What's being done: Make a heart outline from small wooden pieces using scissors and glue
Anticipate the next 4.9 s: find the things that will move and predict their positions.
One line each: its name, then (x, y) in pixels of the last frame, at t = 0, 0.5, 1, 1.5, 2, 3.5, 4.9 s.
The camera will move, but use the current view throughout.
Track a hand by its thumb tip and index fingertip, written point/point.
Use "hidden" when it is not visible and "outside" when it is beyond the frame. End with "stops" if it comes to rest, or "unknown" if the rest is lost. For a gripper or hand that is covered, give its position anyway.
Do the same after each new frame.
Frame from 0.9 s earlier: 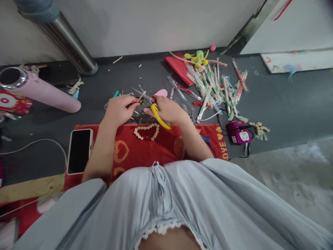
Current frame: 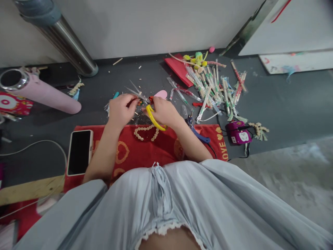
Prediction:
yellow and red handled scissors: (147, 103) (148, 103) (146, 104) (156, 97) (159, 95) (150, 102) (150, 103)
thin wooden stick: (137, 101) (137, 102) (136, 101) (142, 98) (143, 95) (138, 99) (139, 100)
left hand: (136, 100)/(138, 99) (136, 101)/(139, 102) (134, 100)/(137, 103) (143, 101)/(145, 97) (141, 100)/(144, 99) (139, 100)/(141, 103) (139, 100)/(141, 109)
right hand: (141, 107)/(152, 105) (138, 111)/(152, 104) (140, 107)/(151, 105) (149, 100)/(158, 97) (153, 97)/(159, 96) (144, 107)/(152, 104) (139, 110)/(151, 102)

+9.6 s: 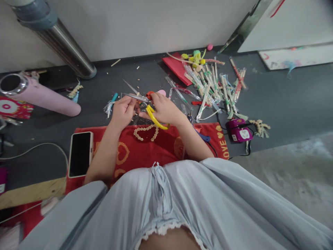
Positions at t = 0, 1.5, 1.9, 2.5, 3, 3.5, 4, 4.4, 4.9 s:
left hand: (136, 98)/(138, 108) (134, 99)/(137, 107) (135, 99)/(136, 106) (136, 100)/(138, 104) (129, 103)/(133, 103) (128, 101)/(132, 104) (135, 98)/(138, 99) (137, 98)/(140, 101) (137, 99)/(138, 102)
right hand: (136, 116)/(147, 100) (143, 108)/(150, 104) (145, 109)/(149, 106) (143, 108)/(149, 109) (147, 103)/(156, 106) (147, 103)/(158, 104) (142, 109)/(154, 104) (140, 110)/(153, 104) (139, 107)/(151, 107)

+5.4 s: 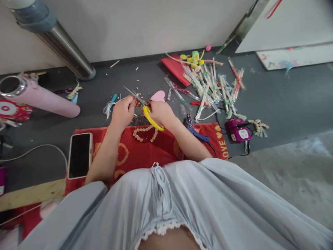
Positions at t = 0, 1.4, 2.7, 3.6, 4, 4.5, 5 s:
left hand: (135, 99)/(137, 103) (135, 100)/(138, 106) (137, 102)/(136, 114) (134, 100)/(135, 101) (134, 101)/(137, 104) stops
right hand: (140, 108)/(151, 109) (135, 109)/(148, 106) (135, 117)/(148, 107) (137, 108)/(149, 105) (135, 112)/(149, 105) (136, 112)/(149, 105) (143, 110)/(149, 107)

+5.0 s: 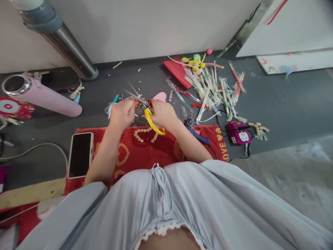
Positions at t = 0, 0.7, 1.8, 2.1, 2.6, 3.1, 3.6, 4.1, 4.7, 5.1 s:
left hand: (135, 102)/(138, 105) (137, 102)/(138, 113) (137, 102)/(136, 109) (137, 102)/(136, 109) (138, 102)/(137, 109) (139, 101)/(138, 113) (140, 101)/(139, 112) (137, 100)/(138, 108) (138, 102)/(141, 106) (137, 103)/(141, 106)
right hand: (145, 111)/(151, 108) (138, 113)/(150, 105) (146, 113)/(151, 110) (145, 113)/(150, 110) (145, 113)/(151, 111) (137, 115)/(150, 106) (137, 115)/(149, 107) (142, 111)/(149, 107) (137, 113)/(150, 105) (137, 112)/(149, 106)

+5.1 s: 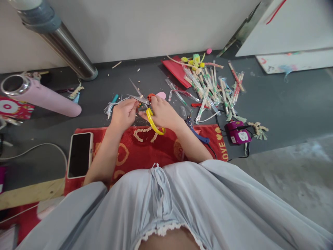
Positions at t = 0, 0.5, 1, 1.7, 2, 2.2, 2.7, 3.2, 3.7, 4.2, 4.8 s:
yellow and red handled scissors: (148, 106) (146, 106) (150, 101) (151, 102) (155, 98) (156, 97) (159, 98) (166, 97) (167, 112) (169, 108) (166, 108)
thin wooden stick: (137, 103) (136, 102) (132, 101) (128, 100) (128, 100) (128, 100) (127, 100) (126, 100) (126, 100) (126, 100) (120, 112)
left hand: (136, 103)/(141, 106) (136, 102)/(137, 108) (131, 102)/(135, 104) (128, 102)/(132, 105) (128, 102)/(131, 106) (128, 102)/(130, 107) (127, 101)/(130, 105) (126, 98)/(128, 105) (126, 99)/(128, 105) (127, 99)/(128, 105) (119, 112)/(121, 111)
right hand: (136, 112)/(149, 106) (144, 112)/(148, 108) (150, 106)/(155, 107) (146, 106)/(156, 107) (149, 102)/(159, 104) (150, 102)/(159, 104) (153, 101)/(162, 102) (161, 101)/(169, 103) (170, 114)/(174, 113) (175, 109)/(176, 110) (169, 109)/(174, 107)

